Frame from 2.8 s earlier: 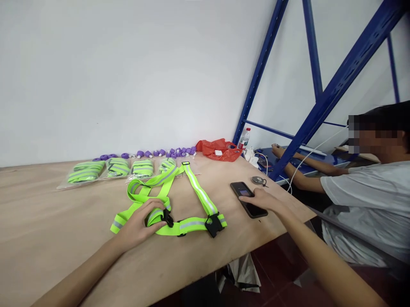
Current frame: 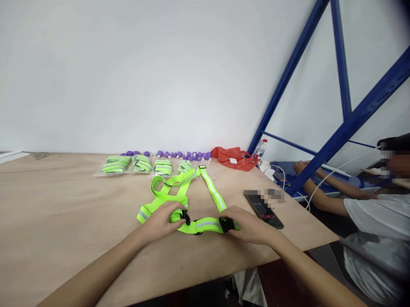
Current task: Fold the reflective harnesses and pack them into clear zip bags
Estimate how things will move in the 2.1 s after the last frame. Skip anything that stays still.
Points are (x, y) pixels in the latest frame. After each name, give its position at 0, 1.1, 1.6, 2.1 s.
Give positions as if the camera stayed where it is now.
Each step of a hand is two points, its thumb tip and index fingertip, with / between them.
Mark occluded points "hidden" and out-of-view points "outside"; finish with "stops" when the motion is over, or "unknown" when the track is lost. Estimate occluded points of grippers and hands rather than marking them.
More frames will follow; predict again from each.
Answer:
neon green reflective harness: (187, 203) (181, 196) (184, 194) (187, 194)
left hand: (184, 219)/(187, 211) (176, 209)/(176, 189) (157, 222)/(161, 207) (158, 194)/(160, 194)
right hand: (233, 231)/(217, 221) (201, 201)/(198, 181) (209, 186)/(205, 181) (214, 178)/(212, 178)

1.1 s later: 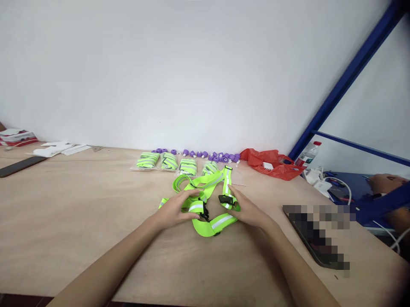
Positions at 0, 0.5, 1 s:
left hand: (199, 214)/(200, 192) (179, 223)/(183, 208) (181, 195)/(183, 195)
right hand: (226, 209)/(223, 186) (237, 193)/(232, 187) (244, 185)/(241, 184)

